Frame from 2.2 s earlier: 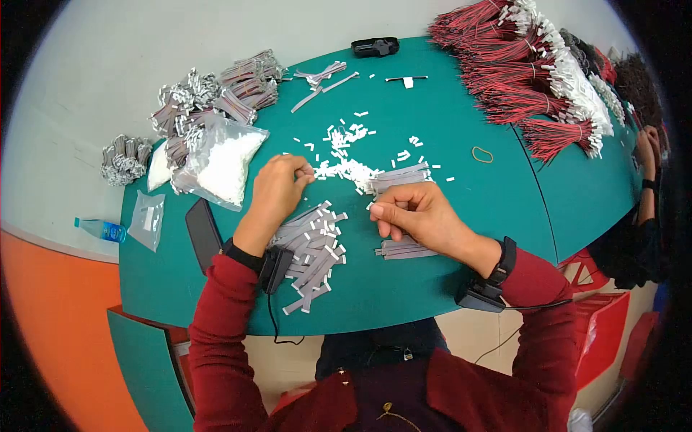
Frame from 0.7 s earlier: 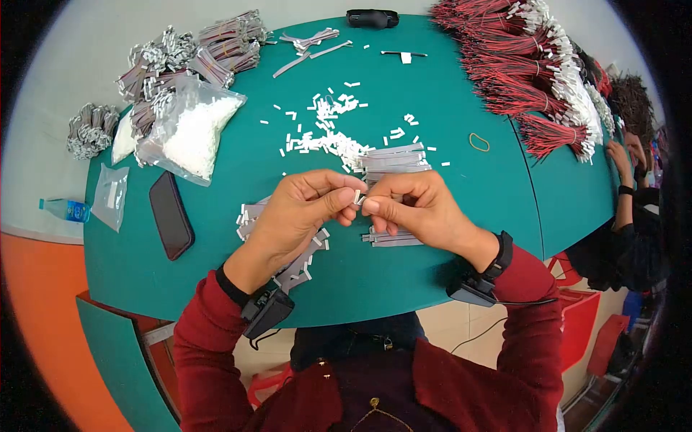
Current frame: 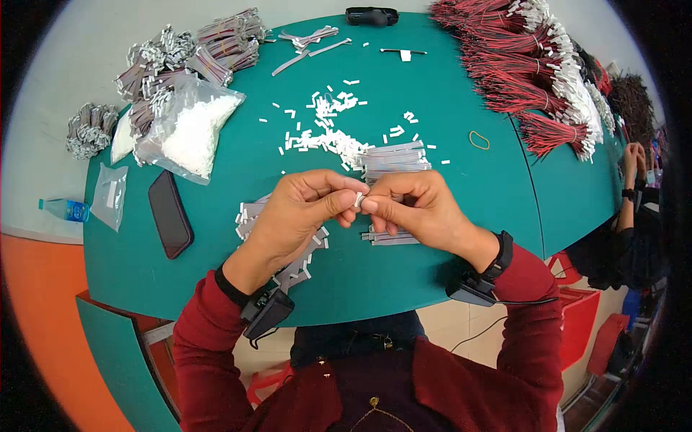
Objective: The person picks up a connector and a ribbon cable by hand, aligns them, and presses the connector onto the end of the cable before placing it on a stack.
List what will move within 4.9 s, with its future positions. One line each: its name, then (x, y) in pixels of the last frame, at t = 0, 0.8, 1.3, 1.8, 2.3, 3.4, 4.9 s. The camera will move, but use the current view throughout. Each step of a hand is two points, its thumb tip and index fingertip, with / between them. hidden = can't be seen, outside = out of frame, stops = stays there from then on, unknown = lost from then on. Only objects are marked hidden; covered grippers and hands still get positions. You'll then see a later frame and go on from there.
grey ribbon cable: (365, 200) (368, 200) (369, 200) (370, 199) (371, 199) (366, 210) (275, 223)
left hand: (351, 196)/(362, 191) (355, 200)/(364, 191) (357, 199)/(366, 189) (358, 198)/(366, 189) (359, 199)/(368, 189) (365, 202)/(353, 220) (249, 214)/(246, 215)
right hand: (369, 203)/(369, 217) (368, 203)/(375, 220) (370, 202)/(376, 220) (370, 201)/(385, 222) (370, 202)/(383, 220) (368, 214)/(378, 230) (407, 206)/(407, 199)

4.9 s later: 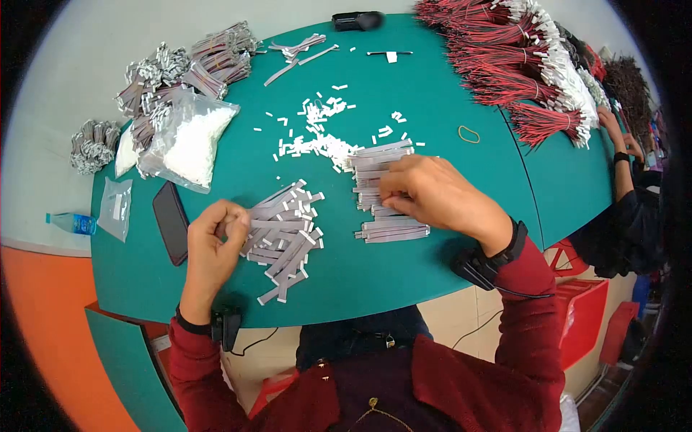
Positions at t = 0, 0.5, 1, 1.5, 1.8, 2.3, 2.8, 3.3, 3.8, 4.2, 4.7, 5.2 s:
grey ribbon cable: hidden (381, 203) (375, 205) (355, 186) (352, 185) (361, 205) (362, 203) (362, 204) (353, 186) (347, 190) (360, 202) (350, 188)
left hand: (245, 217)/(243, 219) (317, 208)/(312, 199) (356, 195)/(354, 187) (346, 191)/(347, 180) (347, 191)/(347, 186) (341, 186)/(346, 184) (338, 184)/(344, 183) (341, 185)/(346, 182) (342, 184)/(348, 182) (338, 184)/(342, 181) (342, 181)/(351, 186) (342, 191)/(344, 188)
right hand: (394, 203)/(394, 196) (398, 200)/(396, 191) (370, 181)/(367, 194) (360, 188)/(358, 201) (355, 196)/(352, 205) (356, 192)/(350, 203) (357, 188)/(349, 198) (354, 192)/(349, 202) (353, 198)/(349, 209) (352, 194)/(350, 209) (354, 191)/(356, 208) (351, 197)/(349, 209)

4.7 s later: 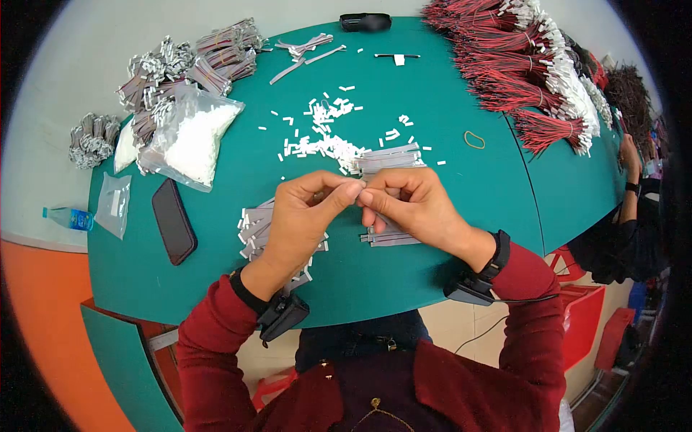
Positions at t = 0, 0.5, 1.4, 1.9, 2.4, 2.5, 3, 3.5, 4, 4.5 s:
grey ribbon cable: (370, 205) (361, 191) (367, 184) (373, 180) (367, 182) (365, 185) (361, 196) stops
small white connector: hidden hidden (281, 157) (354, 191) (356, 188) (350, 187) (353, 195) (353, 197) stops
left hand: (353, 184)/(361, 189) (351, 194)/(353, 191) (279, 161)/(273, 152) (350, 199)/(355, 185) (351, 187)/(358, 178) (346, 187)/(354, 177) (347, 192)/(355, 185) (348, 195)/(356, 188) (347, 196)/(357, 190) (353, 197)/(359, 191)
right hand: (365, 195)/(366, 212) (362, 200)/(358, 212) (368, 195)/(366, 210) (382, 180)/(374, 192) (375, 187)/(368, 198) (372, 189)/(367, 201) (366, 202)/(364, 215) (365, 204)/(366, 216) stops

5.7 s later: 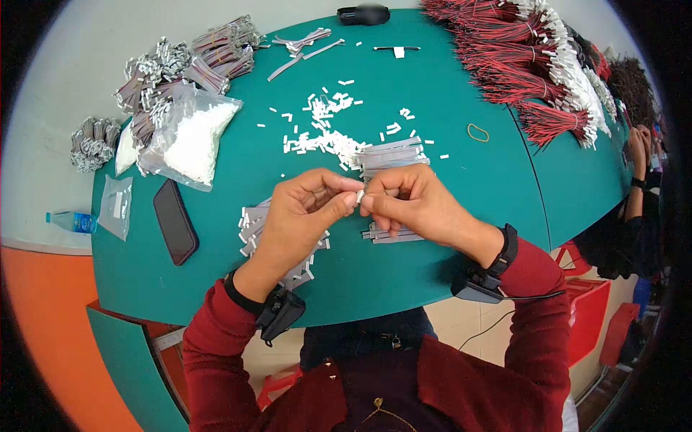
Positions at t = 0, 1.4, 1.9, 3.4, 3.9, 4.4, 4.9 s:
grey ribbon cable: hidden hidden hidden (368, 214) (368, 223) (370, 226) (370, 231)
left hand: (352, 198)/(358, 189) (354, 200)/(350, 225) (344, 190)/(336, 211) (351, 196)/(350, 191) (351, 200)/(352, 197) (356, 205)/(357, 200) (351, 202)/(355, 194)
right hand: (367, 201)/(371, 216) (364, 214)/(375, 230) (378, 188)/(378, 193) (361, 201)/(361, 217) (359, 209)/(358, 223) (360, 215)/(360, 221) (360, 216)/(358, 225)

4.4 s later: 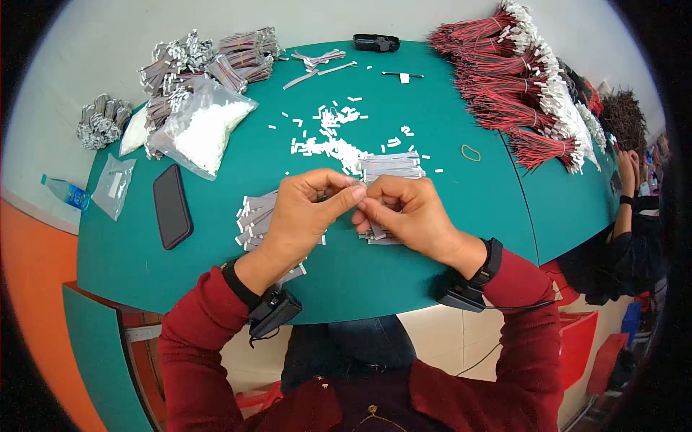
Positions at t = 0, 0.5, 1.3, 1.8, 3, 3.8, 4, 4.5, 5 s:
grey ribbon cable: (371, 214) (371, 217) (369, 201) (367, 196) (378, 177) (384, 176) (373, 181) (365, 185) (363, 194)
small white connector: hidden hidden hidden hidden (313, 150) (371, 192) (362, 186) (350, 184) (354, 189)
left hand: (360, 192)/(361, 189) (356, 187)/(359, 183) (357, 184)/(363, 187) (354, 177)/(361, 184) (309, 156)/(304, 151) (364, 195)/(366, 182) (357, 191)/(360, 178) (348, 185)/(356, 175) (350, 189)/(356, 181)
right hand: (363, 203)/(361, 210) (363, 200)/(360, 211) (367, 192)/(362, 211) (369, 193)/(367, 213) (377, 186)/(375, 201) (390, 174)/(380, 192) (380, 179)/(372, 195) (373, 187)/(368, 201) (368, 199)/(366, 211)

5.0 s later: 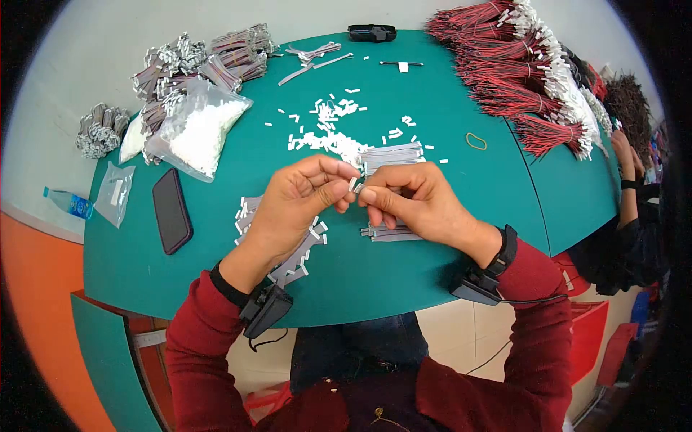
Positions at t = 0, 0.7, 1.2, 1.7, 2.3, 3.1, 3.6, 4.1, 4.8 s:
grey ribbon cable: (361, 189) (364, 188) (365, 189) (364, 190) (367, 191) (365, 192) (363, 204) (363, 196) (314, 194)
left hand: (347, 184)/(353, 176) (352, 189)/(357, 180) (351, 189)/(357, 181) (350, 191)/(356, 180) (356, 194)/(361, 182) (344, 178)/(351, 198) (356, 197)/(347, 221) (351, 183)/(348, 210) (277, 187)/(263, 211)
right hand: (367, 194)/(366, 208) (367, 196)/(366, 211) (366, 195)/(366, 211) (366, 194)/(363, 211) (369, 196)/(374, 215) (367, 195)/(372, 214) (365, 208)/(370, 227) (367, 201)/(371, 217) (392, 187)/(399, 184)

